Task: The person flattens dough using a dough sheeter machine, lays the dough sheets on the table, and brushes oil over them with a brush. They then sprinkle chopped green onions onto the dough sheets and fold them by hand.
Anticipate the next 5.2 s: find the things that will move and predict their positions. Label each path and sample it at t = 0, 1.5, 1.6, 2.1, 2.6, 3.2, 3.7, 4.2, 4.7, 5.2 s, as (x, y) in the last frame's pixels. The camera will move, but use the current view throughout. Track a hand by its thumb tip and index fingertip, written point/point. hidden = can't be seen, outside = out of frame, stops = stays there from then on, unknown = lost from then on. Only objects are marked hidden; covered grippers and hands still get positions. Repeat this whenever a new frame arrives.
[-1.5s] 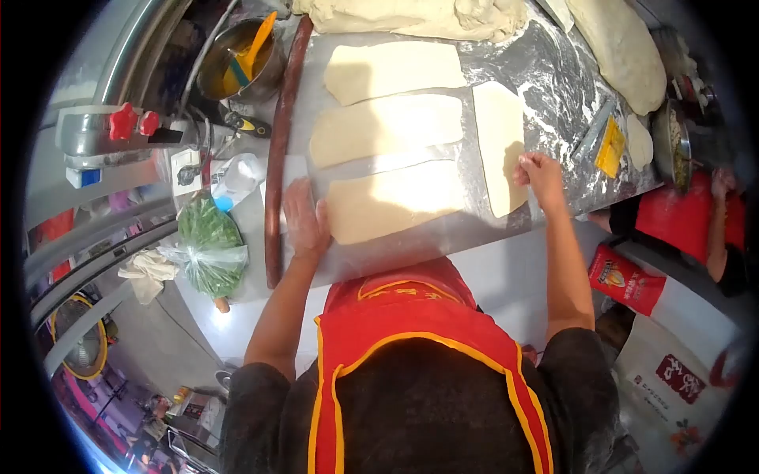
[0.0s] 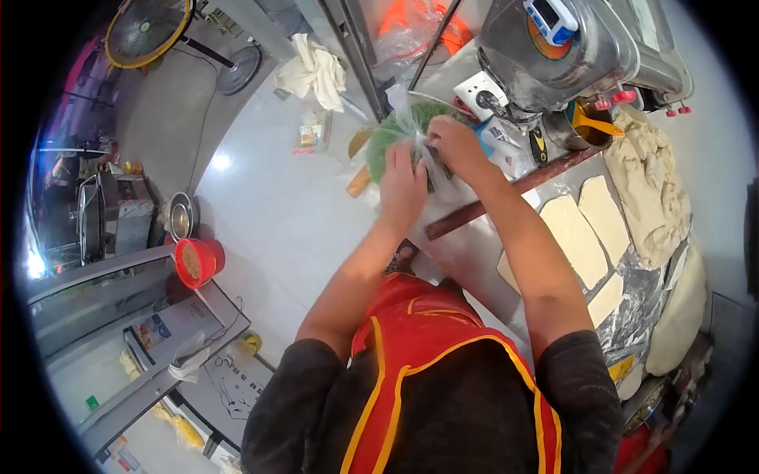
clear plastic bag of chopped green onions: (409, 140) (419, 149) (420, 147) (412, 145) (407, 146) (427, 156) stops
handful of chopped green onions: hidden hidden hidden hidden (431, 165) (605, 205) (605, 220) (581, 230) (542, 275) (613, 301)
left hand: (422, 163)/(418, 153) (391, 227)/(386, 213) (398, 226)/(393, 211) (399, 224)/(403, 211) (384, 223)/(403, 200) (526, 235)/(533, 218) stops
right hand: (435, 142)/(430, 133) (447, 181)/(448, 164) (443, 172)/(444, 152) (403, 161)/(413, 143) (437, 160)/(433, 157) (603, 205)/(607, 201) (595, 227)/(599, 224) (579, 239)/(583, 233) (538, 281)/(546, 273) (611, 298)/(613, 298)

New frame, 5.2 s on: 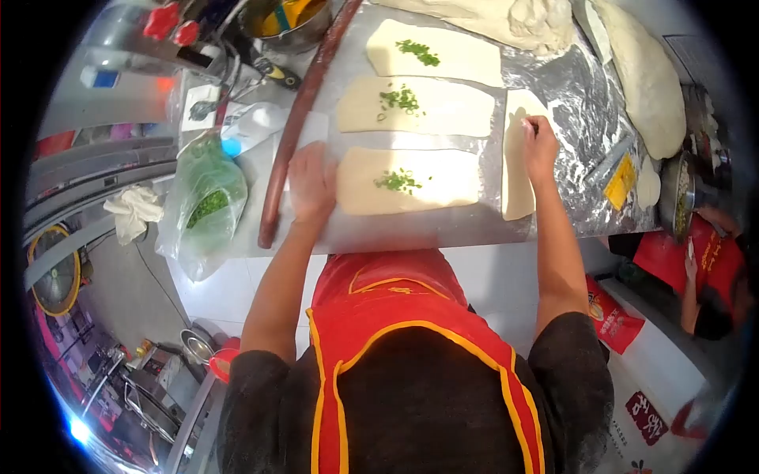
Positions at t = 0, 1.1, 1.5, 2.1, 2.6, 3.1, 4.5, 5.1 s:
left hand: (332, 164)/(321, 144) (324, 167)/(311, 151) (322, 168)/(316, 149) (367, 220)/(371, 191) (399, 219)/(405, 189) (403, 131)/(397, 99) (410, 69)/(414, 45) (472, 109)/(486, 95)
right hand: (522, 125)/(526, 122) (207, 222)/(203, 216) (288, 217)/(265, 191) (374, 233)/(373, 203) (432, 222)/(443, 191) (421, 142)/(432, 111) (449, 67)/(461, 42) (528, 146)/(542, 124)

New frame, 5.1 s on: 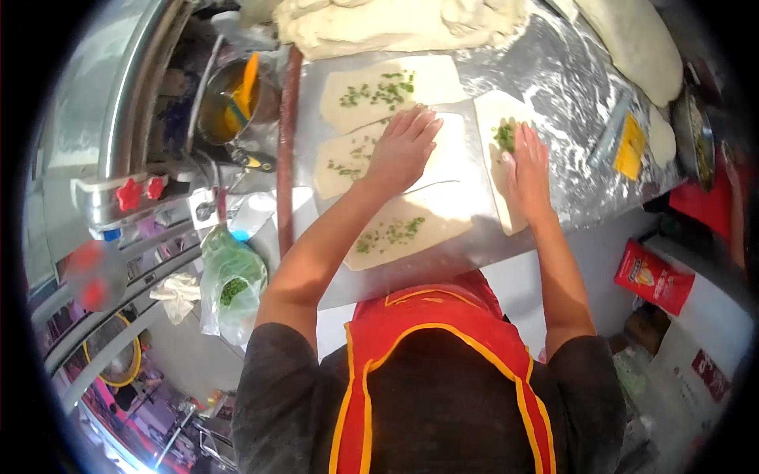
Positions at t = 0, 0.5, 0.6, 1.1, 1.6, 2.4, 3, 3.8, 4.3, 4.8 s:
flat dough sheet: (407, 225) (407, 225) (407, 225) (407, 225) (405, 228) (376, 235) (381, 231) (348, 236) (359, 242) (359, 242)
left hand: (431, 145)/(440, 124) (491, 162)/(499, 139) (497, 158)/(503, 134) (505, 198)/(512, 171) (449, 191)/(450, 180) (349, 219)/(358, 211) (394, 259)/(389, 234) (335, 257)/(322, 246) (380, 148)/(371, 135) (391, 120)/(384, 119)
right hand: (506, 157)/(514, 128) (508, 158)/(513, 130) (513, 160)/(519, 132) (530, 192)/(533, 165) (472, 233)/(477, 221) (378, 254)/(382, 219) (406, 228)/(420, 225) (335, 265)/(325, 232) (454, 140)/(462, 126) (455, 137)/(461, 125)

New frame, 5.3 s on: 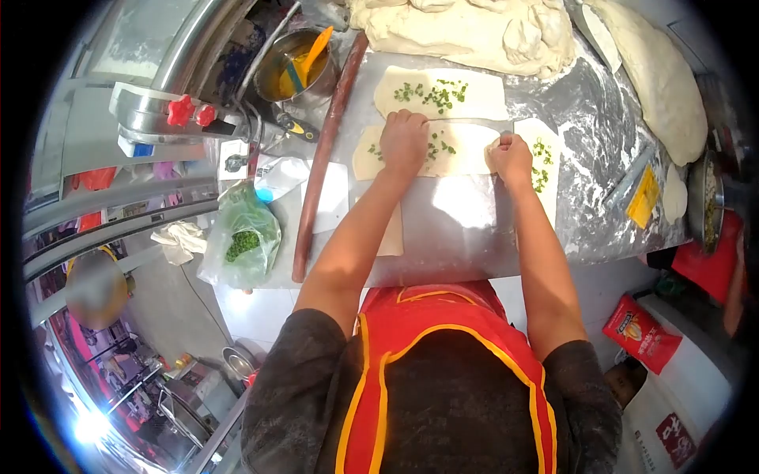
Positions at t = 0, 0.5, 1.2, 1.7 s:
flat dough sheet: (429, 149) (404, 150) (394, 150) (382, 153)
left hand: (425, 125)/(426, 121) (425, 179)/(425, 168) (431, 179)/(419, 151) (383, 151)/(391, 144)
right hand: (495, 147)/(501, 143) (446, 136)/(448, 132) (430, 149)/(436, 126) (400, 142)/(400, 138)

